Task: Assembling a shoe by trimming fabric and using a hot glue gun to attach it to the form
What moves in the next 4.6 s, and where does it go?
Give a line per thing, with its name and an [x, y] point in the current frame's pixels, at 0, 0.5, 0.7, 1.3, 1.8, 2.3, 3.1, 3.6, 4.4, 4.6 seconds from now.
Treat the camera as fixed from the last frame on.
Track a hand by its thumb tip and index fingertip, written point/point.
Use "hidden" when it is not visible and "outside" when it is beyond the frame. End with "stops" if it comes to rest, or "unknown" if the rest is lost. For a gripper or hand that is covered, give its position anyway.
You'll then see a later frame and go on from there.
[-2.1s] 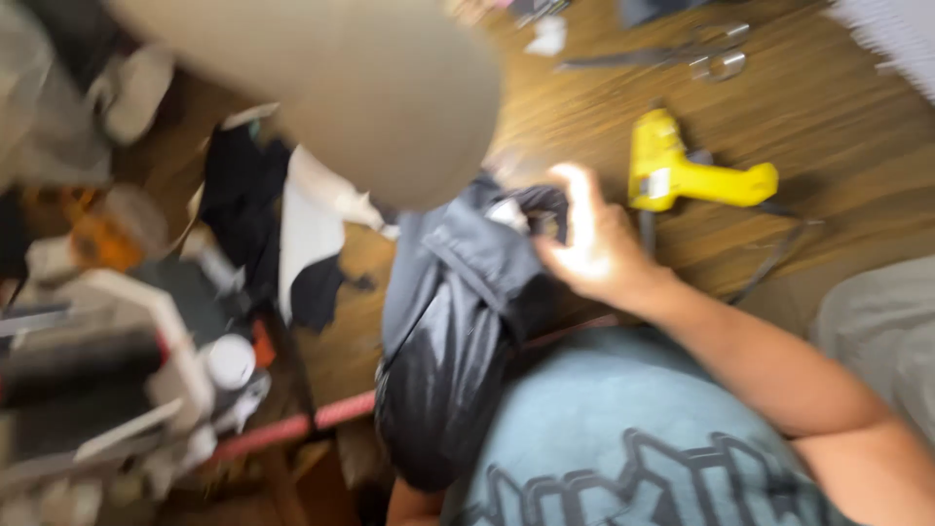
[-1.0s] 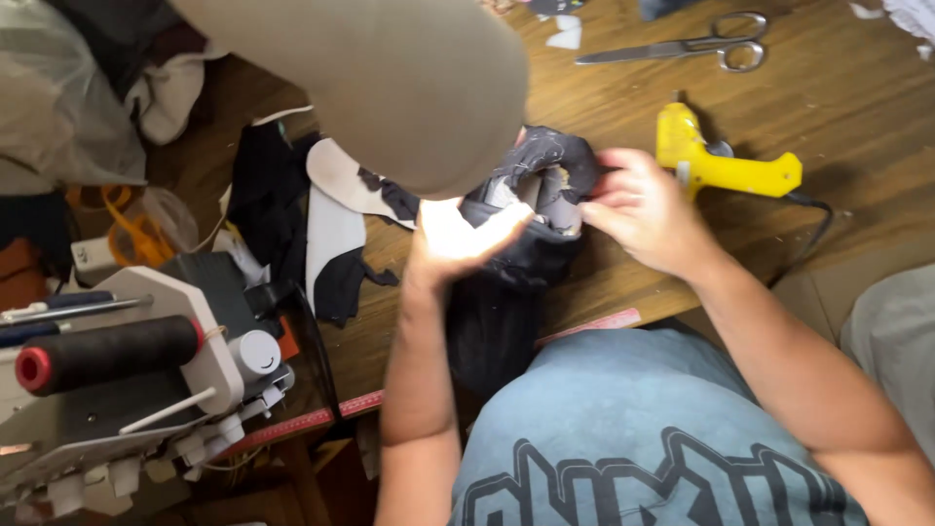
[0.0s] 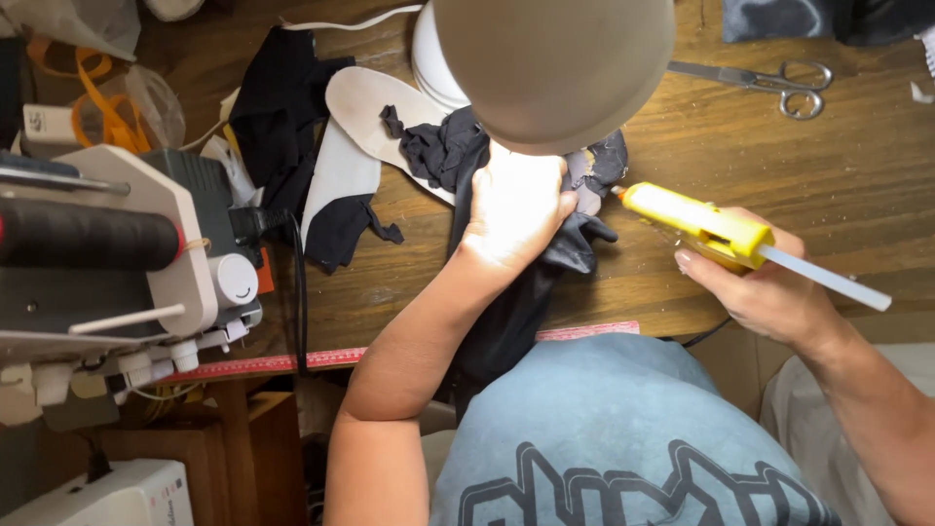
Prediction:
shoe covered in black satin fabric: [552, 251] [552, 247] [553, 248] [583, 251] [609, 254] [622, 258] [638, 264] [641, 248] [630, 226] [632, 242]
yellow hot glue gun: [704, 226] [684, 223] [657, 213] [683, 210] [728, 234] [736, 242] [723, 265] [730, 266] [931, 185] [884, 192]
left hand: [573, 198]/[553, 190] [556, 175]/[560, 181] [557, 175]/[560, 185] [583, 180]/[582, 188] [624, 194]/[636, 189] [638, 203]/[648, 198] [655, 205]/[660, 207] [662, 227]/[663, 219] [636, 278]/[611, 153] [642, 285]/[608, 200]
right hand: [684, 259]/[698, 236] [666, 260]/[670, 263] [650, 249]/[652, 247] [672, 245]/[677, 217] [704, 271]/[719, 233] [727, 274]/[762, 263] [730, 297]/[775, 279] [710, 300]/[745, 270] [802, 219]/[887, 184] [794, 243]/[882, 206]

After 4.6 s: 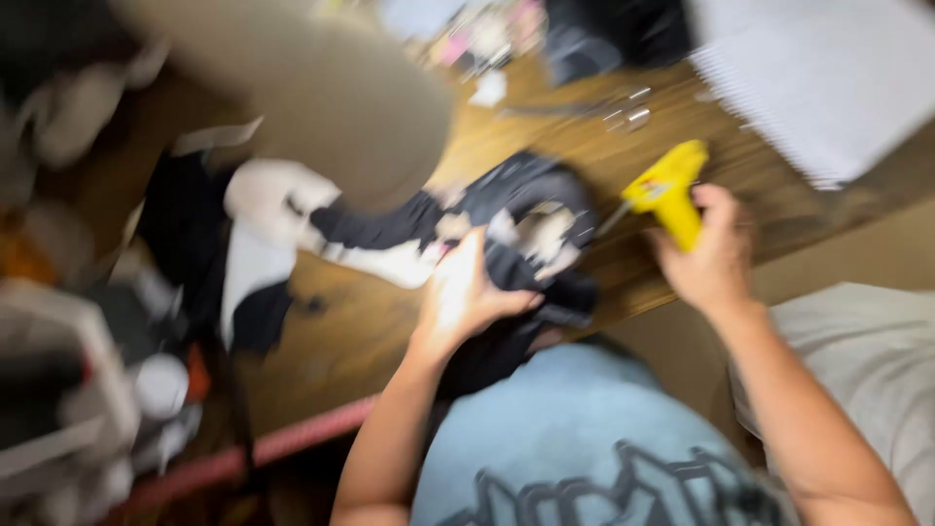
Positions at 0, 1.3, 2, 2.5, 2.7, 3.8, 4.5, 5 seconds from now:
shoe covered in black satin fabric: [519, 270] [526, 245] [527, 238] [483, 232] [459, 245] [419, 258] [471, 272] [475, 263]
left hand: [535, 306]/[492, 240] [537, 306]/[494, 242] [539, 305]/[496, 241] [483, 277]/[449, 207] [486, 279]/[429, 198] [425, 287]/[441, 280] [483, 193]/[478, 150] [506, 193]/[508, 155]
right hand: [654, 239]/[702, 196] [590, 260]/[557, 234] [600, 256]/[555, 227] [649, 275]/[645, 286] [616, 289]/[613, 310] [602, 243]/[640, 174] [505, 197]/[522, 136] [567, 146]/[551, 134]

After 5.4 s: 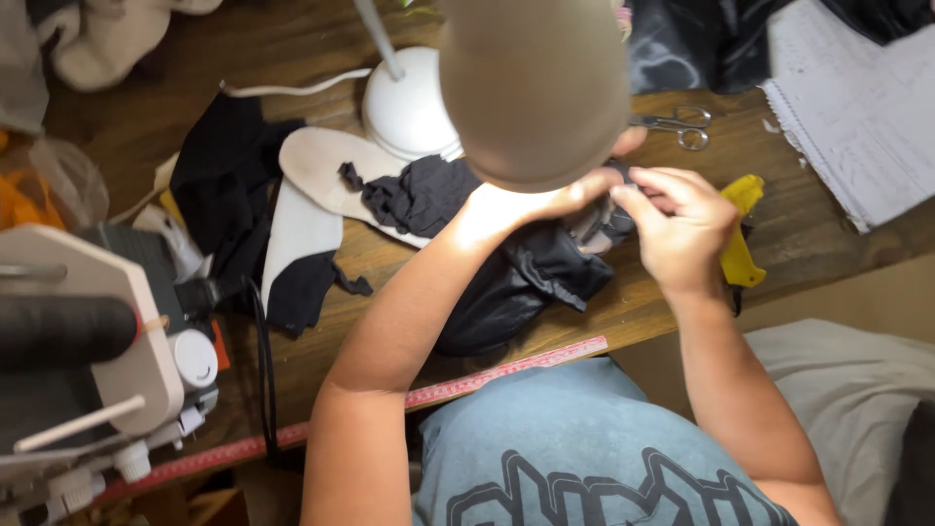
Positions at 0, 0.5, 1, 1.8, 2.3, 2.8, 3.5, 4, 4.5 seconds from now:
shoe covered in black satin fabric: [544, 256] [547, 260] [560, 266] [542, 250] stops
left hand: [610, 173]/[615, 151] [616, 164]/[620, 154] [644, 149]/[637, 153] [649, 387]/[652, 390] [653, 368]/[645, 359] [725, 440]/[725, 447] [866, 419]/[858, 425] [849, 421]/[827, 428] [873, 453]/[884, 444]
right hand: [616, 189]/[642, 165] [647, 206]/[653, 204] [696, 177]/[671, 205] [690, 268]/[685, 273] [663, 410]/[677, 397] [723, 438]/[738, 430] [854, 524]/[878, 441] [883, 520]/[851, 425] [877, 435]/[919, 395]

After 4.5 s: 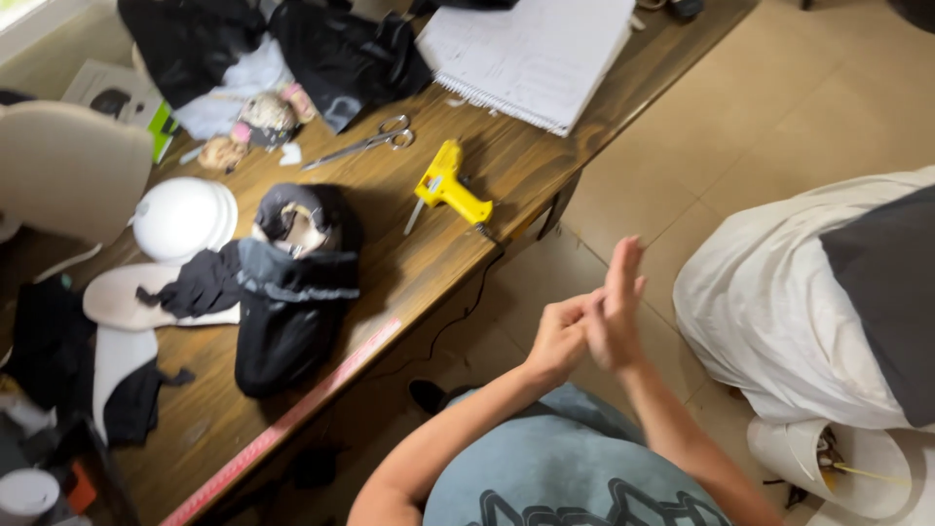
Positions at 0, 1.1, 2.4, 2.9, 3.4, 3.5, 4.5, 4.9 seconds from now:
shoe covered in black satin fabric: [297, 285] [297, 285] [308, 291] [293, 293] [317, 292] [320, 286] [329, 276] [327, 276]
left hand: [613, 309]/[620, 296] [565, 335]/[558, 352] [284, 210]/[276, 194] [256, 214]/[263, 194] [314, 218]/[313, 198] [318, 212]/[315, 190] [302, 311]/[281, 251] [299, 304]/[283, 249]
right hand: [599, 293]/[630, 242] [664, 341]/[659, 332] [294, 215]/[305, 190] [312, 177]/[312, 185] [320, 219]/[337, 206] [321, 211]/[347, 202] [355, 202]/[354, 202] [385, 253]/[349, 227]

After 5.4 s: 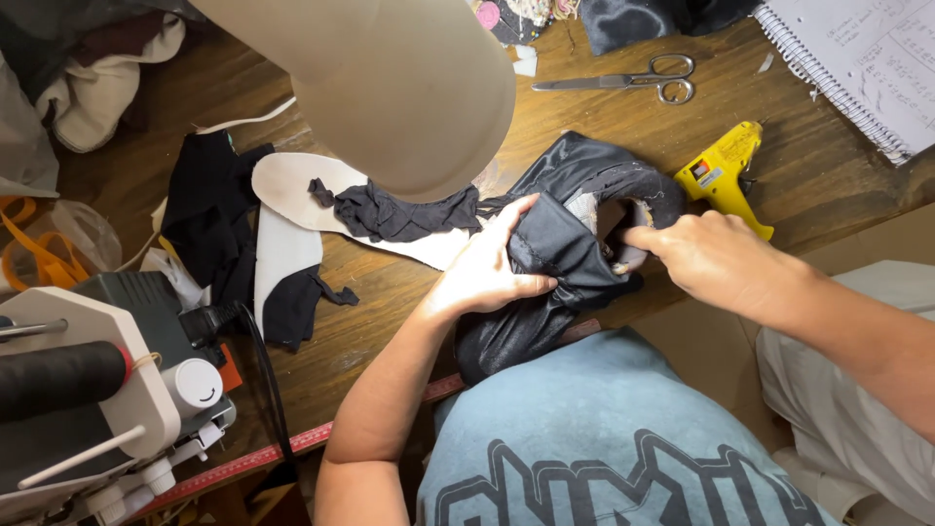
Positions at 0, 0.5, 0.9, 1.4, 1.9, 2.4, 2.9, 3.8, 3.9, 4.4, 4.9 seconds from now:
shoe covered in black satin fabric: [567, 248] [560, 248] [549, 252] [553, 276] [548, 276] [516, 261] [602, 217] [600, 199] [610, 196] [612, 218] [579, 193]
left hand: [548, 286]/[534, 196] [537, 277]/[531, 190] [531, 269]/[520, 180] [611, 202]/[610, 172] [603, 206]/[618, 163] [685, 283]/[609, 236] [624, 325]/[641, 305] [614, 265]/[581, 182] [613, 250]/[580, 199] [709, 227]/[666, 223] [610, 337]/[606, 237]
right hand: [669, 259]/[634, 251] [652, 276]/[634, 235] [651, 272]/[641, 215] [630, 199]/[643, 159] [670, 189]/[650, 171] [623, 297]/[614, 173] [661, 349]/[682, 212] [656, 290]/[648, 261] [704, 278]/[695, 251] [700, 291]/[711, 291] [660, 292]/[660, 290]

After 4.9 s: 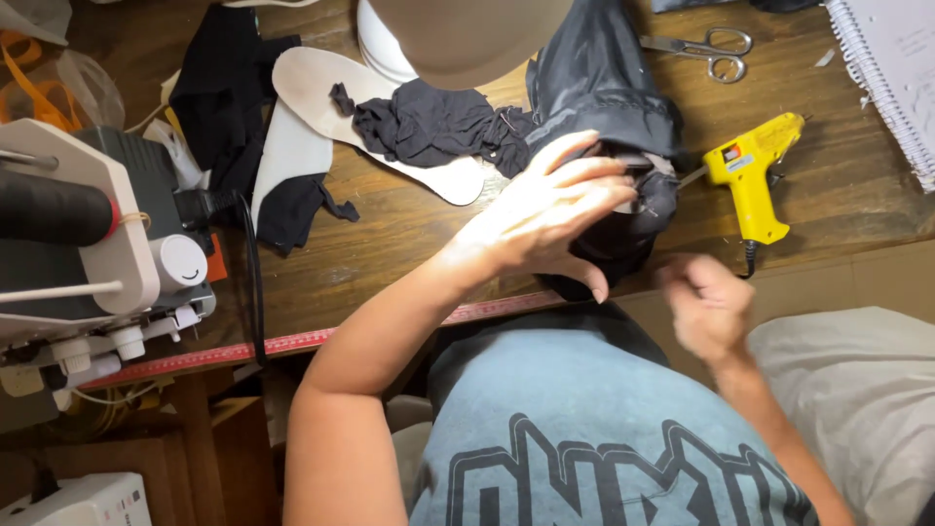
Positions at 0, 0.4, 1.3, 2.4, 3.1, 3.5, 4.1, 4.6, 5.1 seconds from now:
shoe covered in black satin fabric: [606, 139] [596, 151] [626, 158] [629, 155] [629, 152] [635, 153] [632, 157] [647, 154] [670, 151]
yellow hot glue gun: [751, 161] [745, 161] [622, 301] [666, 310] [724, 306] [735, 295] [769, 274] [793, 244] [781, 217]
left hand: [603, 292]/[624, 190] [554, 219]/[550, 189] [579, 212]/[619, 179] [582, 214]/[632, 177] [596, 240]/[592, 192] [629, 264]/[589, 232] [640, 297]/[644, 287] [658, 295]/[647, 280] [687, 276]/[653, 258]
right hand: [661, 269]/[660, 267] [711, 212]/[772, 183] [605, 309]/[618, 323] [646, 317]/[640, 321] [680, 312]/[677, 309] [689, 304]/[697, 301] [720, 279]/[720, 293] [750, 257]/[740, 246] [747, 230]/[738, 219]

